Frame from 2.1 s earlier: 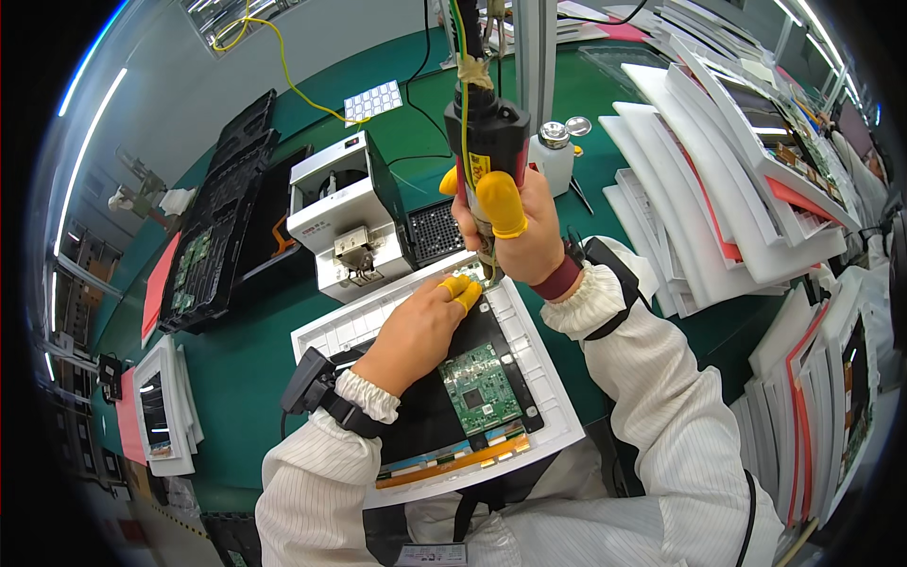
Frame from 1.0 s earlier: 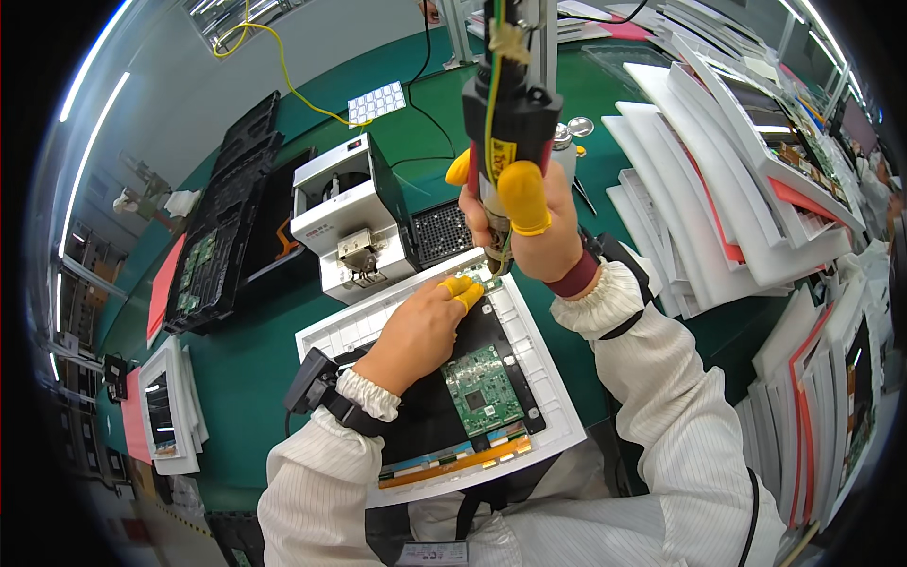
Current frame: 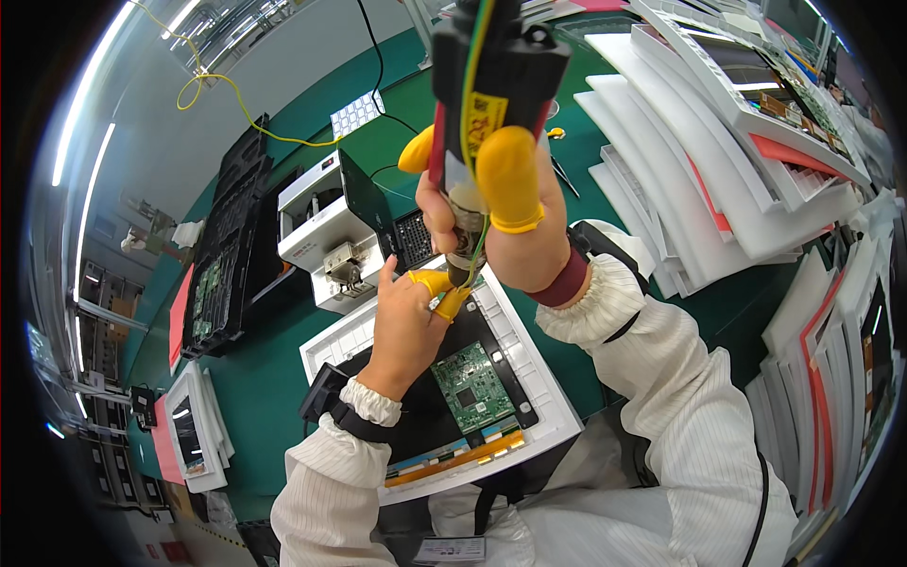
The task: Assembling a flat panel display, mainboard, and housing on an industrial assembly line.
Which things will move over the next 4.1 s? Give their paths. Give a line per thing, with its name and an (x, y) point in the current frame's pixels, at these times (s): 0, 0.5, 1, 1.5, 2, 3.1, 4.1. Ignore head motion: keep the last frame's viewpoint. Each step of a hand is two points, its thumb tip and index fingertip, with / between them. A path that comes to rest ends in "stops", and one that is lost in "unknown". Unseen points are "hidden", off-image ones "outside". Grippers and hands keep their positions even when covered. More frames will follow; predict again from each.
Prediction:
black and red electric screwdriver: (489, 113) (429, 153) (424, 160) (430, 157) (423, 167) (425, 167) (417, 174)
left hand: (452, 302)/(452, 289) (447, 324)/(447, 309) (447, 321)/(449, 305) (449, 320)/(448, 309) (449, 320)/(447, 313) (443, 324)/(445, 317) (443, 324)/(445, 318)
right hand: (495, 136)/(417, 153) (414, 187)/(406, 185) (409, 197)/(406, 193) (411, 199)/(410, 197) (412, 207)/(413, 204) (412, 205)/(412, 201) (400, 217)/(418, 205)

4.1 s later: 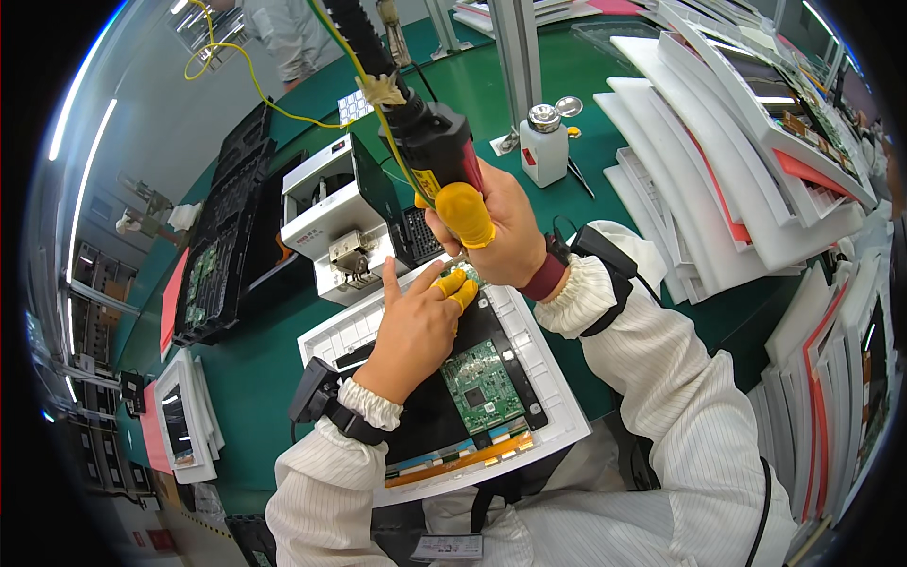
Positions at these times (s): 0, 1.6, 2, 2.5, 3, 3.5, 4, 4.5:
black and red electric screwdriver: (438, 162) (443, 156) (431, 157) (433, 157) (432, 168) (483, 122) (408, 119) (409, 125)
left hand: (449, 321)/(451, 314) (446, 319)/(448, 314) (445, 320)/(448, 313) (446, 322)/(450, 312) (445, 319)/(448, 313) (446, 323)/(449, 316) (441, 342)/(443, 326) (440, 339)/(443, 326)
right hand: (419, 206)/(435, 194) (431, 206)/(443, 200) (450, 179)/(437, 200) (466, 172)/(436, 194) (421, 212)/(442, 200) (455, 163)/(440, 142) (397, 140)/(386, 138) (391, 147)/(383, 145)

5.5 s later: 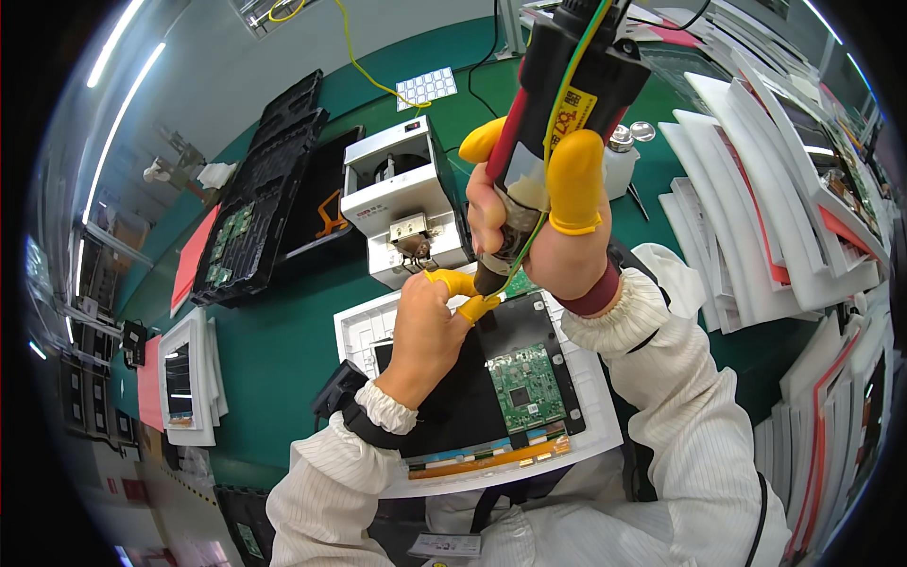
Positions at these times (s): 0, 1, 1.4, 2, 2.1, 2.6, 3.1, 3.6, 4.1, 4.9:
black and red electric screwdriver: (563, 108) (578, 119) (482, 148) (479, 153) (478, 152) (470, 153) (462, 148) (461, 149) (460, 153) (454, 155)
left hand: (483, 302)/(474, 283) (474, 297)/(467, 280) (498, 337)/(494, 321) (493, 342)/(494, 327) stops
right hand: (592, 145)/(468, 149) (519, 161)/(485, 154) (462, 177)/(450, 175) (450, 194)/(453, 184) (452, 188)/(450, 181) (447, 194)/(449, 185) (465, 178)/(453, 181) (453, 179)/(448, 180) (448, 195)/(452, 186) (486, 174)/(442, 180)

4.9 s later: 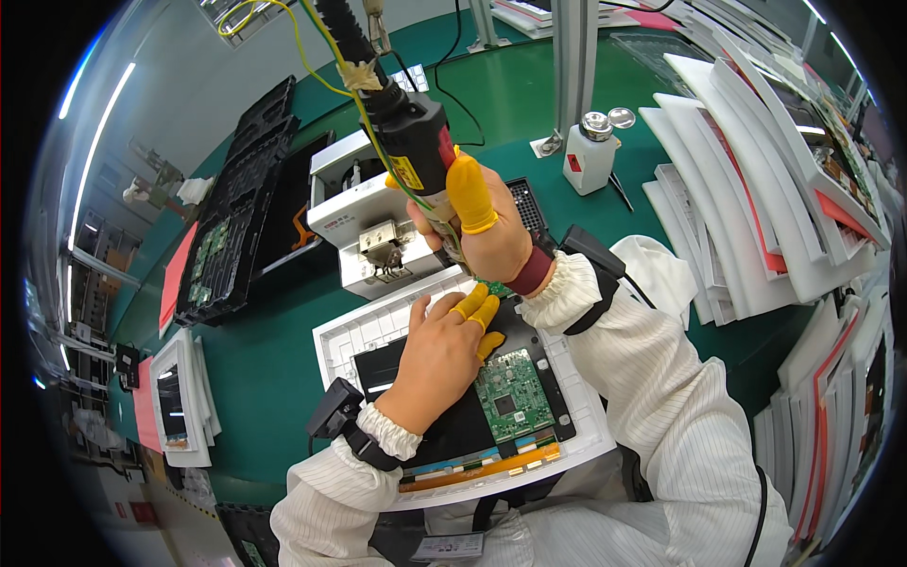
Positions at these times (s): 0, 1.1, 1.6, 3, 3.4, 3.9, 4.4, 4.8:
black and red electric screwdriver: (418, 156) (507, 99) (502, 110) (473, 163) (459, 167) (456, 171) (444, 179) (445, 177)
left hand: (476, 347)/(476, 332) (487, 342)/(478, 324) (490, 340)/(487, 311) (489, 340)/(470, 295) (485, 340)/(468, 299) (483, 341)/(469, 300) (475, 341)/(462, 312) (476, 342)/(463, 314)
right hand: (452, 174)/(409, 183) (486, 121)/(470, 117) (478, 130)/(467, 121) (460, 202)/(434, 193) (443, 207)/(428, 201) (449, 216)/(426, 206) (420, 243)/(424, 221) (426, 233)/(425, 217)

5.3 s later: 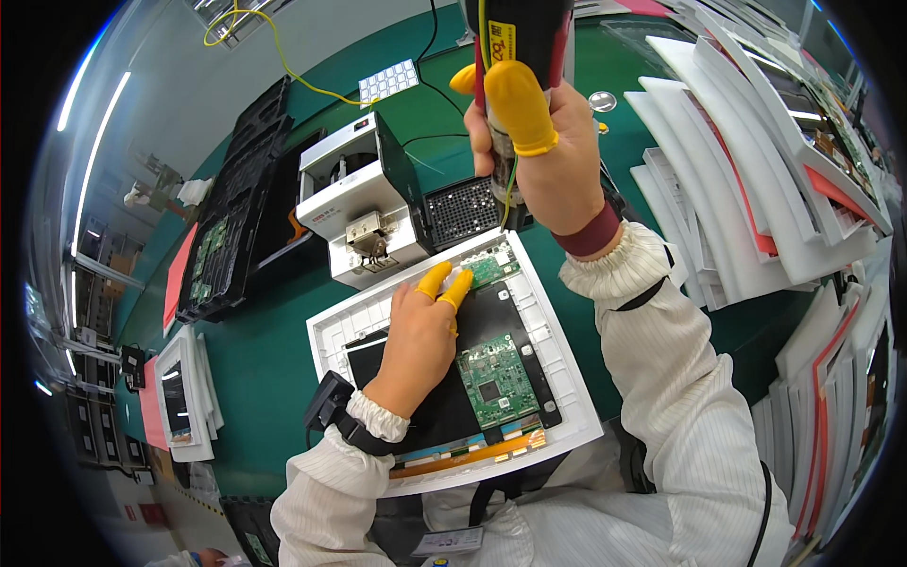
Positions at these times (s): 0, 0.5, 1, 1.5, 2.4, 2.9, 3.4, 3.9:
black and red electric screwdriver: (516, 43) (536, 61) (516, 71) (514, 72) (408, 180) (400, 187) (400, 189) (379, 200)
left hand: (457, 318)/(464, 288) (457, 321)/(472, 295) (456, 324)/(471, 298) (456, 326)/(469, 300) (429, 350)/(434, 341) stops
right hand: (490, 88)/(469, 87) (519, 75)/(500, 72) (496, 86)/(485, 85) (493, 87)/(484, 86) (393, 234)/(372, 209) (380, 235)/(375, 224) (378, 243)/(376, 228) (366, 249)/(364, 233)

